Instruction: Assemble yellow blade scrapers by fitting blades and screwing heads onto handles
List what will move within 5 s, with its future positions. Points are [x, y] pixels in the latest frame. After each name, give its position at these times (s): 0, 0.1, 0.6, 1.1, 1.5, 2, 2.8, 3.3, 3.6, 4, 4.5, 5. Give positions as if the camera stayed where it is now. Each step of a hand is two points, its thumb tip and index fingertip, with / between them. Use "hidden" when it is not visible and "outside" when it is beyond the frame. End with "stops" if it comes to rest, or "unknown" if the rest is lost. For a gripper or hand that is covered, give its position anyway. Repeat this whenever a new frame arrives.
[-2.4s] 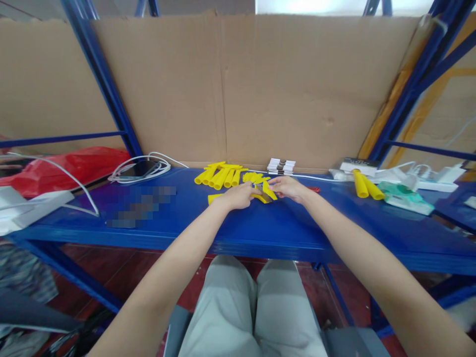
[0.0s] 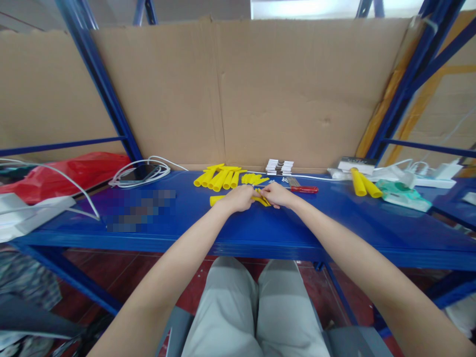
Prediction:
yellow scraper head plate: [263, 197] [263, 197] [263, 199] [263, 200] [263, 200] [263, 200] [268, 194] [273, 198] [272, 198] [271, 198] [263, 196] [264, 196]
left hand: [252, 200]/[259, 199] [252, 200]/[260, 198] [253, 200]/[260, 192] [252, 200]/[259, 193] [252, 200]/[258, 194] [252, 200]/[258, 195] [257, 196]/[264, 194] [261, 199]/[269, 197] [261, 200]/[272, 195] [262, 200]/[273, 190] [255, 197]/[262, 191] [257, 199]/[263, 192]
right hand: [261, 194]/[264, 202] [261, 194]/[264, 202] [262, 195]/[263, 203] [258, 197]/[261, 202] [258, 196]/[261, 202] [262, 196]/[263, 202] [270, 184]/[267, 184] [270, 186]/[269, 185] [269, 184]/[270, 184] [268, 184]/[269, 184] [283, 180]/[277, 181] [275, 182]/[272, 183]

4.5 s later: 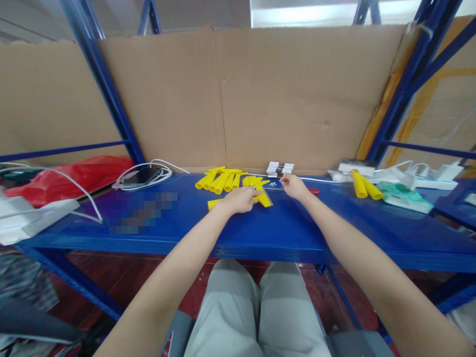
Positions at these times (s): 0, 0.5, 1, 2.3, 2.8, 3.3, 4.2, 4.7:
left hand: [256, 199]/[263, 193] [258, 201]/[264, 194] [259, 201]/[265, 194] [261, 202]/[269, 197] [262, 205]/[268, 202] [262, 204]/[269, 200] [262, 204]/[268, 198] [261, 202]/[268, 193]
right hand: [283, 182]/[278, 183] [275, 184]/[273, 185] [274, 184]/[273, 184] [271, 185]/[269, 187] [271, 189]/[268, 191] [277, 189]/[266, 192] [279, 187]/[269, 188] [267, 199]/[266, 192]

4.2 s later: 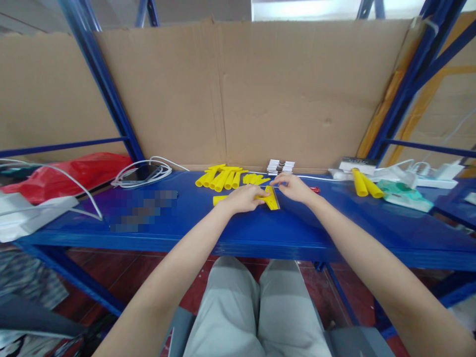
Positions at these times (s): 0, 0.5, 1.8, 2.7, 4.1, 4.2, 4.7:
yellow scraper handle: [242, 200] [241, 200] [245, 186] [249, 204] stops
yellow scraper head plate: [271, 199] [270, 199] [257, 156] [259, 181] stops
left hand: [262, 202]/[269, 196] [262, 200]/[269, 191] [260, 166]/[261, 166] [263, 186]/[262, 184] stops
right hand: [280, 185]/[270, 186] [267, 197]/[266, 190] [286, 182]/[285, 179] [291, 180]/[285, 180] [287, 184]/[284, 185] stops

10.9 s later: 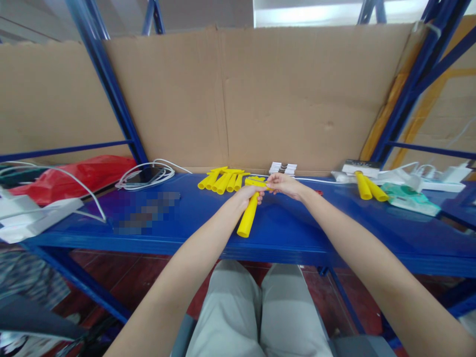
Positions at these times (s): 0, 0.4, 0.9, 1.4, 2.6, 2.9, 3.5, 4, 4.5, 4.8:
yellow scraper handle: [250, 210] [251, 210] [246, 208] [245, 208] [247, 209] [246, 209] [246, 209] [244, 209] [238, 209] [236, 208]
yellow scraper head plate: [257, 184] [258, 183] [251, 182] [251, 181] [252, 183] [253, 183] [252, 183] [250, 183] [245, 183] [244, 183]
red-handled screwdriver: [319, 192] [319, 192] [299, 191] [297, 192] [304, 181] [305, 182] [304, 182] [301, 180] [295, 188] [294, 190]
left hand: [265, 190]/[266, 188] [265, 188]/[264, 187] [260, 187]/[258, 186] [258, 188]/[257, 187] [260, 188]/[259, 188] [260, 189]/[259, 188] [260, 189]/[258, 188] [258, 192]/[257, 190] [254, 193]/[252, 192] [250, 192]/[249, 193]
right hand: [264, 187]/[268, 182] [290, 179]/[291, 179] [299, 190]/[298, 191] [295, 194]/[295, 194] [307, 183]/[305, 182] [308, 183]/[305, 182] [308, 184]/[305, 182] [305, 181]/[302, 179] [298, 187]/[298, 191] [297, 193]/[297, 189]

